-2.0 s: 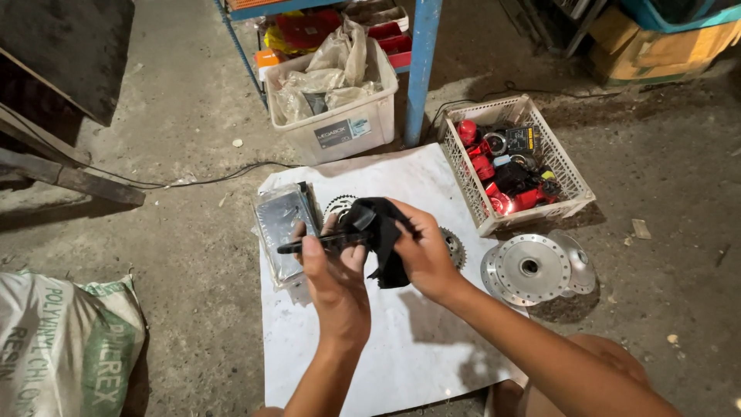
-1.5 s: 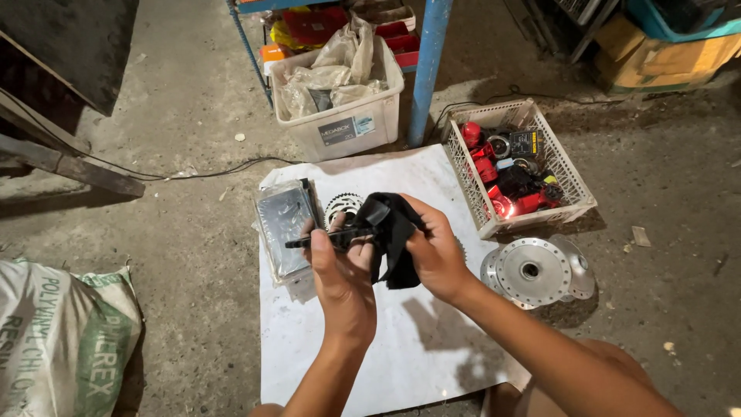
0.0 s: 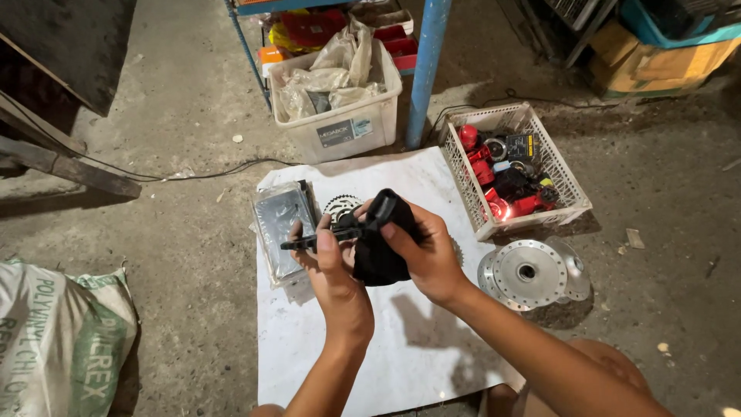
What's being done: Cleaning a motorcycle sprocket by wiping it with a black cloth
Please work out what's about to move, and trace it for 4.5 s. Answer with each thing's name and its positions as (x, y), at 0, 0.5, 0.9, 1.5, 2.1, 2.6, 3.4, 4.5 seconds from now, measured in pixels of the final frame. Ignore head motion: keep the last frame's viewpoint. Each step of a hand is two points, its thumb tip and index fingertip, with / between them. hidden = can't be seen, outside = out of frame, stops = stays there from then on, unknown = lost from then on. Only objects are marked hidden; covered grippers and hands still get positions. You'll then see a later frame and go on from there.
black cloth: (384, 240) (383, 245) (381, 240) (384, 246) (413, 218) (398, 267) (398, 243) (395, 244)
left hand: (320, 242)/(303, 217) (334, 244)/(300, 219) (314, 237)/(312, 217) (334, 239)/(306, 221) (321, 224)/(302, 221) (344, 230)/(295, 222) (356, 236)/(298, 225) (375, 233)/(287, 223)
right hand: (381, 228)/(364, 216) (387, 227)/(374, 211) (371, 244)/(363, 228) (386, 238)/(374, 227) (427, 171)/(428, 180) (372, 242)/(371, 236) (405, 198)/(376, 205) (383, 214)/(381, 242)

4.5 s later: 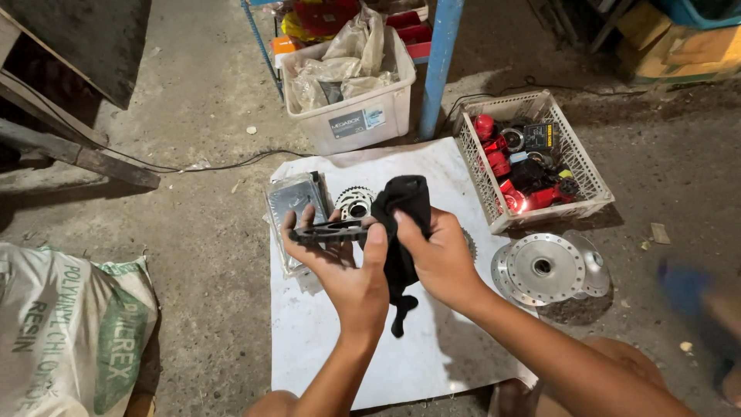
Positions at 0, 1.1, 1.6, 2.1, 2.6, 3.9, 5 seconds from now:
dark metal motorcycle sprocket: (344, 232) (352, 219) (378, 210) (361, 217) (358, 222) (346, 229) (349, 229)
black cloth: (399, 237) (406, 234) (421, 220) (412, 222) (412, 227) (400, 227) (404, 247)
left hand: (379, 227)/(291, 216) (355, 248)/(288, 204) (306, 201)/(383, 209) (345, 224)/(362, 200) (341, 221)/(381, 203) (331, 227)/(371, 229) (364, 234)/(331, 212)
right hand: (388, 207)/(385, 235) (385, 217)/(387, 230) (410, 181)/(415, 207) (405, 192)/(401, 210) (397, 196)/(391, 215) (399, 210)/(376, 206) (377, 256)/(368, 234)

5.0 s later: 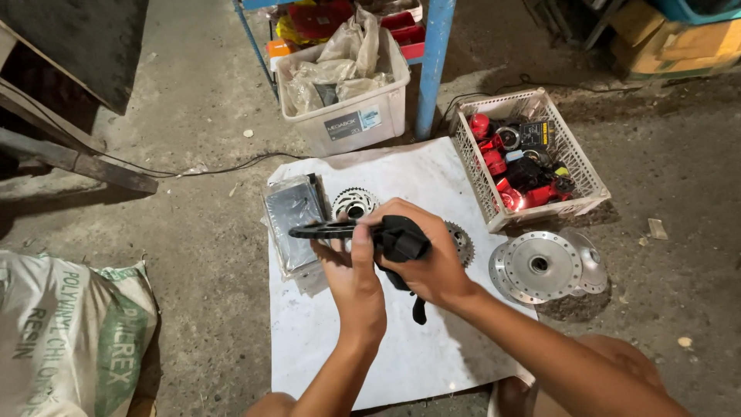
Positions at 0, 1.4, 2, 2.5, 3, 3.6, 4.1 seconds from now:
left hand: (361, 235)/(329, 214) (331, 221)/(288, 219) (332, 220)/(296, 230) (353, 216)/(291, 225) (348, 221)/(290, 229) (351, 227)/(290, 219) (351, 236)/(303, 218)
right hand: (374, 257)/(365, 235) (380, 227)/(359, 220) (370, 226)/(359, 240) (386, 213)/(353, 208) (379, 231)/(354, 224) (381, 233)/(361, 221) (396, 218)/(378, 215)

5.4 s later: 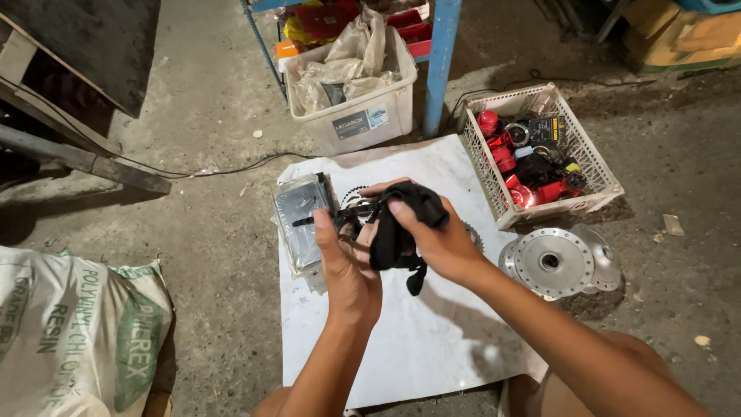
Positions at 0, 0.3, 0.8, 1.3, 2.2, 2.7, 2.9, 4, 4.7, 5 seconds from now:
black cloth: (402, 227) (406, 229) (402, 233) (403, 234) (407, 235) (402, 228) (400, 229) (415, 243) (421, 228) (402, 247)
left hand: (311, 215)/(333, 191) (327, 221)/(347, 201) (322, 216)/(358, 204) (324, 205)/(325, 196) (352, 217)/(313, 209) (335, 211)/(327, 208) (323, 205)/(315, 207) (373, 226)/(313, 212) (351, 222)/(303, 207) (348, 221)/(300, 209)
right hand: (385, 198)/(367, 190) (391, 201)/(379, 210) (393, 206)/(378, 212) (394, 203)/(383, 219) (401, 201)/(390, 233) (417, 189)/(375, 201) (410, 200)/(365, 188) (398, 199)/(380, 214) (420, 172)/(379, 192) (376, 211)/(353, 206)

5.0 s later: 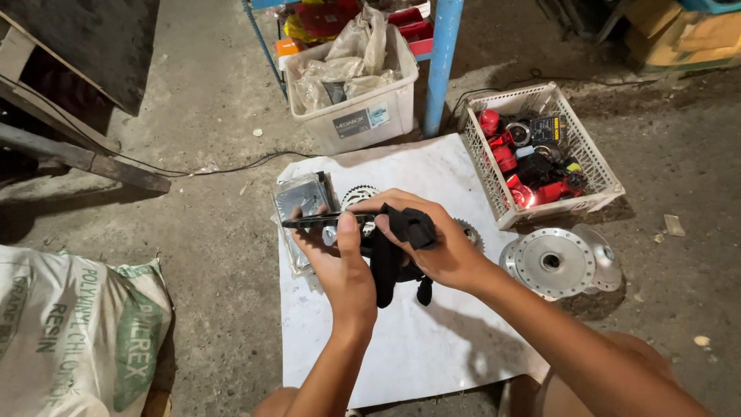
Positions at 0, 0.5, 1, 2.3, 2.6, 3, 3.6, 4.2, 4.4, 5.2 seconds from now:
black cloth: (399, 248) (400, 243) (394, 234) (394, 248) (393, 254) (398, 249) (390, 252) (399, 246) (395, 248) (422, 223)
left hand: (346, 222)/(298, 210) (358, 221)/(301, 212) (365, 217)/(294, 211) (365, 222)/(297, 213) (363, 221)/(294, 213) (377, 224)/(289, 213) (358, 219)/(294, 212) (377, 223)/(294, 216) (369, 216)/(298, 211) (364, 219)/(299, 213)
right hand: (374, 212)/(351, 207) (382, 213)/(406, 213) (394, 222)/(380, 199) (401, 228)/(373, 205) (390, 220)/(367, 209) (395, 206)/(377, 220) (386, 219)/(360, 211) (392, 211)/(374, 210) (381, 216)/(366, 208) (430, 177)/(434, 197)

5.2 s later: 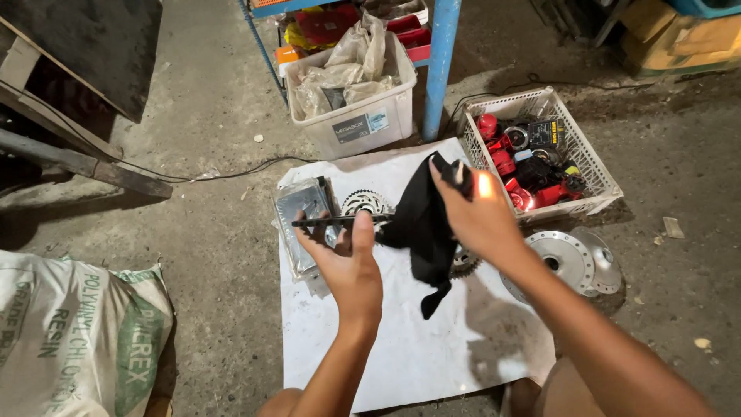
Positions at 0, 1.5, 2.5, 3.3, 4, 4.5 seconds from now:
dark metal motorcycle sprocket: (347, 220) (342, 226) (339, 223) (347, 223) (348, 224) (363, 212)
black cloth: (425, 225) (394, 234) (389, 244) (387, 236) (386, 250) (388, 241)
left hand: (367, 220)/(303, 214) (370, 219)/(291, 218) (373, 213)/(290, 217) (363, 215)/(306, 224) (356, 222)/(306, 218) (307, 217)/(321, 206)
right hand: (433, 178)/(436, 198) (389, 231)/(392, 246) (405, 243)/(380, 241) (389, 222)/(375, 227) (379, 223)/(367, 230) (384, 207)/(380, 218)

